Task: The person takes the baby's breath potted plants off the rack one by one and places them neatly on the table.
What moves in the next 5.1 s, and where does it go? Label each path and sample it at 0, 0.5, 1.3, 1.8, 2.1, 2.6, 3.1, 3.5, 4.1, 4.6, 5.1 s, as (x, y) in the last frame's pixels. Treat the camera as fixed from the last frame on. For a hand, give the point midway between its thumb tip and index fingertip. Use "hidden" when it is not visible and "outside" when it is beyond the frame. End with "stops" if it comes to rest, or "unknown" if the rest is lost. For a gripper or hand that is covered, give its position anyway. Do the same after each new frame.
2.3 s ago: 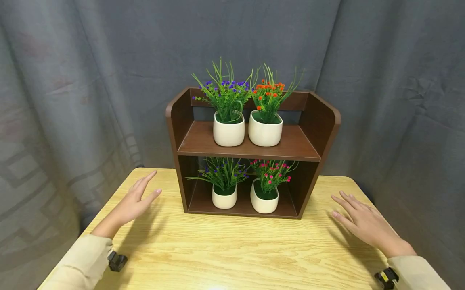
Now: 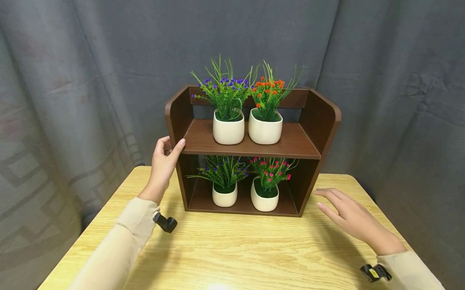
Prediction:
right hand: (320, 201) (308, 190) (296, 168) (292, 149) (288, 139) (283, 123) (279, 117) (275, 116) stops

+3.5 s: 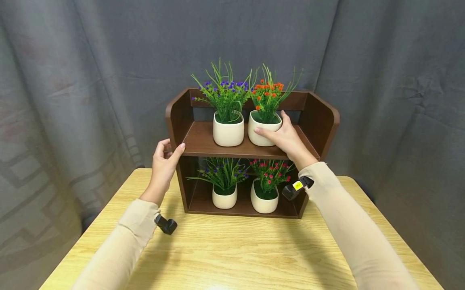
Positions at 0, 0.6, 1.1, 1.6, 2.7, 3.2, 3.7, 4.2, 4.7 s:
orange-flowered plant in white pot: (265, 121) (265, 121) (266, 121) (267, 122) (278, 131) (289, 137) (298, 148) (313, 159) (334, 178)
right hand: (274, 118) (272, 118) (272, 120) (272, 120) (284, 130) (294, 138) (303, 152) (316, 166) (342, 186)

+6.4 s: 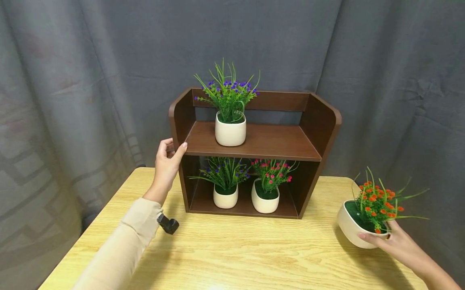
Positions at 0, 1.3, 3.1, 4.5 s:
orange-flowered plant in white pot: (366, 219) (372, 229) (379, 230) (379, 230)
right hand: (377, 217) (389, 233) unknown

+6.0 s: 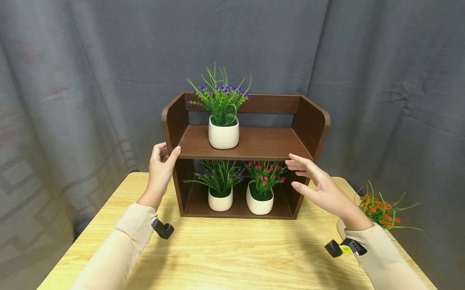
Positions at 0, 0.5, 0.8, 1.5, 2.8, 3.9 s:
right hand: (295, 170) (275, 160) (264, 153) (247, 133) (231, 122) (228, 120)

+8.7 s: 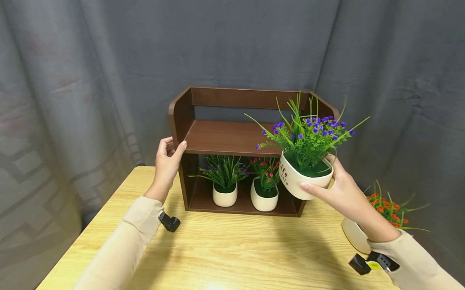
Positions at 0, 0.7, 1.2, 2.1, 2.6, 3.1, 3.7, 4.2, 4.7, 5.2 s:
bright purple-flowered plant in white lettered pot: hidden (327, 188) (325, 207) (322, 223) stops

